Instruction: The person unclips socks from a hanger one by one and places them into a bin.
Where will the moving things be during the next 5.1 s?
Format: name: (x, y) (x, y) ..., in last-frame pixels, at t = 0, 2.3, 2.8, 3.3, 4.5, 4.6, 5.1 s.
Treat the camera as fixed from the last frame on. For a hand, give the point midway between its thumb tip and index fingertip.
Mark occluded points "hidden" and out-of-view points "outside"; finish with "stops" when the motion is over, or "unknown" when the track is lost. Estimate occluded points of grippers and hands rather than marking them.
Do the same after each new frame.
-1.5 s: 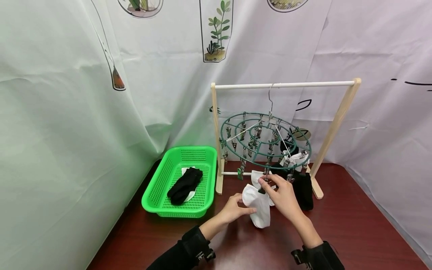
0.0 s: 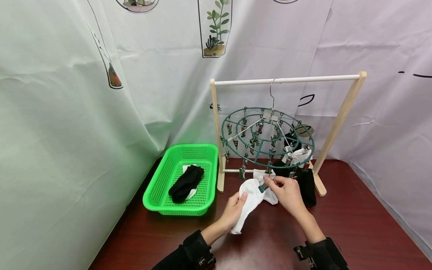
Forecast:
white sock: (247, 202) hidden hidden hidden (193, 181) stops
white sock: (268, 191) (268, 191) (268, 191) (268, 191) (269, 193) (268, 193) (260, 197)
right hand: (274, 186) (278, 189) (275, 186) (278, 185) (268, 164) (267, 165) (271, 167)

